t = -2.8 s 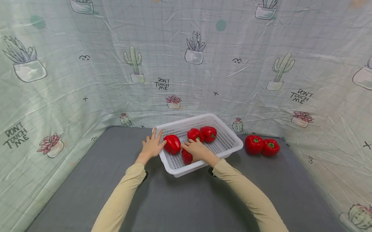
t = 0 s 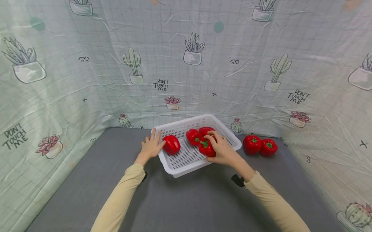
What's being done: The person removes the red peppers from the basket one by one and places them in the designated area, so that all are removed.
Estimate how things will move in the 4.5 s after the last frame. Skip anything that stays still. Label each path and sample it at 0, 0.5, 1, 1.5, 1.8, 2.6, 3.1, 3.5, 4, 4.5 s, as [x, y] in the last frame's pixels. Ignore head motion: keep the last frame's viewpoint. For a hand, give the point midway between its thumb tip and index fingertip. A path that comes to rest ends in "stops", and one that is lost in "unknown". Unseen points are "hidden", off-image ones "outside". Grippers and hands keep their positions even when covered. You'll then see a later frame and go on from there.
red bell pepper: [208, 148] [216, 150] [228, 153] [239, 157] [245, 158] [253, 155] stops
right hand: [204, 149] [213, 151] [225, 155] [236, 158] [242, 157] [251, 154] [255, 152] [254, 153] [253, 155] [252, 156]

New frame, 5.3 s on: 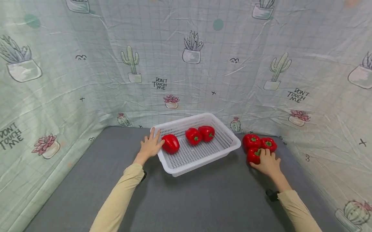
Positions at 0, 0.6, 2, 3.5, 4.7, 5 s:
right hand: [256, 159] [257, 157] [219, 126] [204, 115] [202, 128] [202, 129]

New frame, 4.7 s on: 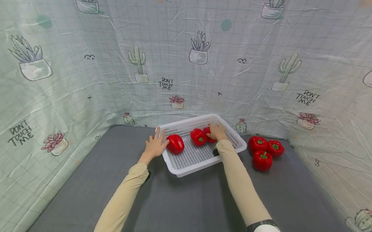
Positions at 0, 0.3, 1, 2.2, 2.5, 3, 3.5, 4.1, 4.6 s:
red bell pepper: [210, 134] [210, 134] [210, 131] [207, 124] [208, 125] [211, 129] [214, 134] [221, 140] [228, 144]
right hand: [207, 129] [207, 130] [207, 127] [203, 123] [204, 125] [206, 128] [209, 132] [215, 140] [223, 143]

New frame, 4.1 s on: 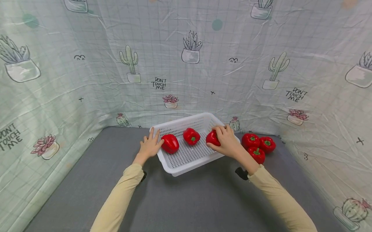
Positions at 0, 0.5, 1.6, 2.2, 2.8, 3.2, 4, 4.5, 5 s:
red bell pepper: [214, 138] [222, 141] [244, 148] [258, 151] [272, 150] [277, 150] [276, 152] [276, 153] [275, 154]
right hand: [209, 138] [216, 141] [238, 148] [253, 148] [267, 149] [272, 147] [274, 147] [272, 148] [271, 149]

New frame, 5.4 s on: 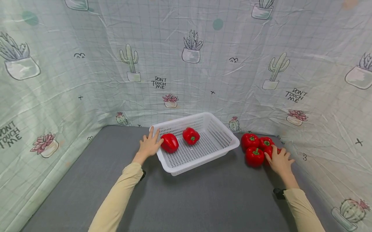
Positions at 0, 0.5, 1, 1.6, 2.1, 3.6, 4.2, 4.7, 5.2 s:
right hand: [270, 150] [269, 151] [269, 148] [268, 141] [257, 137] [200, 142] [196, 134] stops

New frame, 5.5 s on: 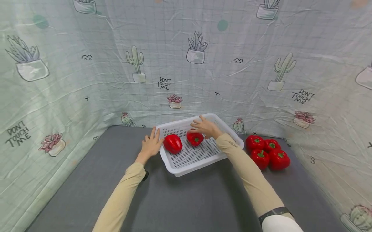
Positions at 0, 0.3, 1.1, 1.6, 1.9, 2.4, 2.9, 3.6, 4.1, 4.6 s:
red bell pepper: [195, 137] [195, 137] [193, 137] [192, 135] [193, 134] [191, 133] [192, 136] [197, 140] [204, 141] [210, 145]
right hand: [196, 136] [194, 137] [191, 138] [191, 136] [191, 136] [190, 135] [190, 138] [195, 143] [200, 142] [207, 147]

